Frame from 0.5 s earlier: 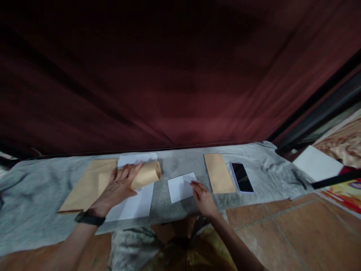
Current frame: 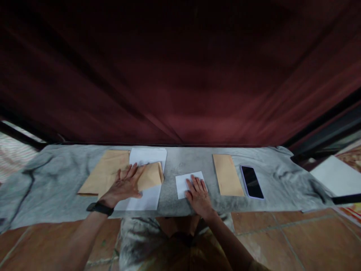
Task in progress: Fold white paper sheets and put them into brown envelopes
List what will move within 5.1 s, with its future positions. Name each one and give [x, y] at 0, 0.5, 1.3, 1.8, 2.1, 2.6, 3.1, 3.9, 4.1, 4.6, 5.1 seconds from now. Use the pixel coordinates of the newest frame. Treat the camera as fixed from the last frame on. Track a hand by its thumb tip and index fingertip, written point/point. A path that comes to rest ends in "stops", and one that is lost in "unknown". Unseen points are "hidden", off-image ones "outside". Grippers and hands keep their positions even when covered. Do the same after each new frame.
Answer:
folded white paper: [191, 185] [187, 184] [187, 186] [189, 184] [189, 185] [188, 187] [189, 188] [189, 191] [190, 190] [191, 190] [193, 194]
left hand: [138, 192]/[143, 167] [194, 212]/[189, 190] [194, 216]/[189, 191] [192, 191]/[189, 177] [189, 192]/[184, 177] [185, 192]/[182, 178] [192, 207]/[190, 190] [188, 216]/[185, 196] [188, 216]/[185, 195] [185, 205]/[182, 187] [187, 205]/[189, 190]
right hand: [187, 193]/[187, 181] [191, 187]/[187, 177] [195, 185]/[195, 175] [193, 189]/[189, 177] [193, 188]/[190, 177] [195, 186]/[194, 176] [192, 188]/[191, 178] [180, 193]/[176, 186] [180, 187]/[176, 181] [194, 172]/[190, 173] [198, 199]/[191, 196]

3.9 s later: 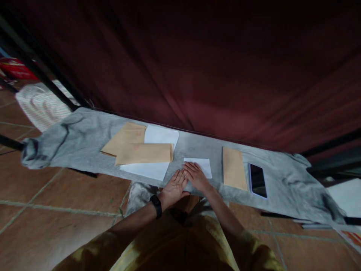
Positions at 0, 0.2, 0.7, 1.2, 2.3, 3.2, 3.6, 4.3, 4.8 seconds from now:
left hand: [189, 194]/[189, 177] [189, 193]/[190, 175] [189, 182]/[190, 166] [191, 183]/[195, 171] [197, 176]/[195, 163] [195, 186]/[195, 171] [192, 187]/[194, 173] [199, 193]/[197, 175] [194, 174]/[194, 163]
right hand: [186, 172]/[182, 166] [187, 168]/[183, 162] [202, 157]/[198, 157] [201, 181]/[195, 177] [203, 174]/[206, 166] [202, 174]/[204, 165] [197, 176]/[197, 166] [198, 179]/[199, 168] [198, 178]/[200, 168]

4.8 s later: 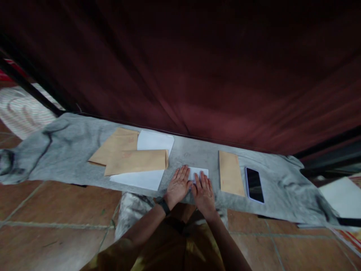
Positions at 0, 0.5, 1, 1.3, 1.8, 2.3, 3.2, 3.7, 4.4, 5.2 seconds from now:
brown envelope: [136, 161] [136, 161] [136, 161] [136, 161] [138, 160] [142, 163] [143, 167] [142, 168] [143, 167] [145, 166]
left hand: [191, 181]/[190, 170] [191, 182]/[190, 170] [191, 182]/[189, 171] [187, 184]/[186, 168] [155, 173]/[156, 149] [160, 176]/[163, 150] [162, 183]/[169, 158] [162, 182]/[169, 157] [162, 183]/[168, 157] [163, 183]/[172, 158]
right hand: [194, 186]/[196, 175] [200, 186]/[205, 175] [194, 185]/[195, 174] [193, 184]/[194, 173] [193, 184]/[194, 173] [194, 184]/[194, 172] [186, 181]/[185, 172] [206, 182]/[210, 175] [206, 179]/[206, 179] [203, 178]/[202, 176]

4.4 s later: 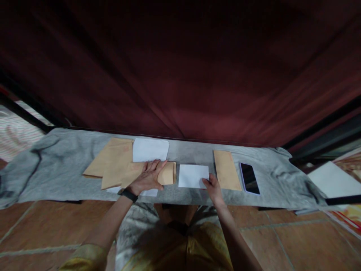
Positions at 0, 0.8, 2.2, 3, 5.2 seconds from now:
brown envelope: [140, 175] [142, 173] [141, 173] [141, 171] [197, 219]
left hand: [161, 188]/[165, 162] [162, 188]/[168, 162] [181, 192]/[184, 170] [167, 184]/[170, 157] [192, 208]/[219, 213]
right hand: [203, 179]/[203, 179] [201, 178]/[200, 176] [205, 178]/[204, 176] [201, 176]/[203, 166] unknown

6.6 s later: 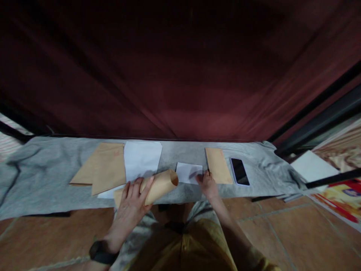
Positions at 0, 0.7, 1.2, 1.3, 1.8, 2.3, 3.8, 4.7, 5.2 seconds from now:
brown envelope: [147, 190] [138, 192] [141, 192] [142, 191] [150, 189] [159, 190] [170, 174] [178, 165] [181, 164]
folded white paper: [189, 173] [194, 167] [186, 182] [186, 181] [183, 180] [184, 184] hidden hidden hidden
left hand: [146, 198]/[151, 178] [142, 200]/[141, 180] [145, 198]/[147, 179] [145, 198]/[147, 180] [151, 198]/[154, 178] [158, 198]/[161, 179] [166, 191]/[153, 173] [183, 189]/[178, 181] [176, 180]/[173, 172]
right hand: [199, 178]/[205, 173] [203, 174]/[202, 171] [198, 181]/[195, 182] [200, 181]/[196, 182] [194, 180]/[193, 184] [188, 184]/[185, 187] [190, 180]/[189, 181] [196, 180]/[197, 181] [199, 180]/[197, 178]

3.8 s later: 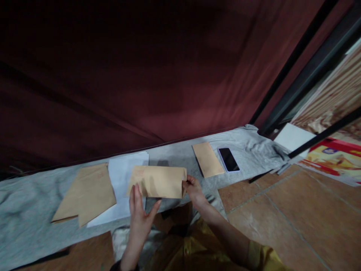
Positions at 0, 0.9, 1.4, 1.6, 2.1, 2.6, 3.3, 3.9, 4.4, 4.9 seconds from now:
brown envelope: [157, 182] [164, 171] [170, 169] stops
left hand: [157, 200]/[139, 186] [173, 193]/[168, 187] [167, 186]/[164, 178] [166, 187]/[165, 178] [169, 176]/[169, 167] [181, 163]/[177, 156] [174, 198]/[174, 187] [175, 202]/[176, 189] [170, 200]/[178, 189] [170, 196]/[175, 190]
right hand: [180, 182]/[179, 184] [185, 180]/[187, 181] [190, 179]/[188, 177] [187, 180]/[181, 175] [178, 186]/[174, 178] [176, 187]/[174, 178] [178, 186]/[174, 178] [183, 194]/[176, 189] [182, 190]/[177, 189] [184, 188]/[177, 188]

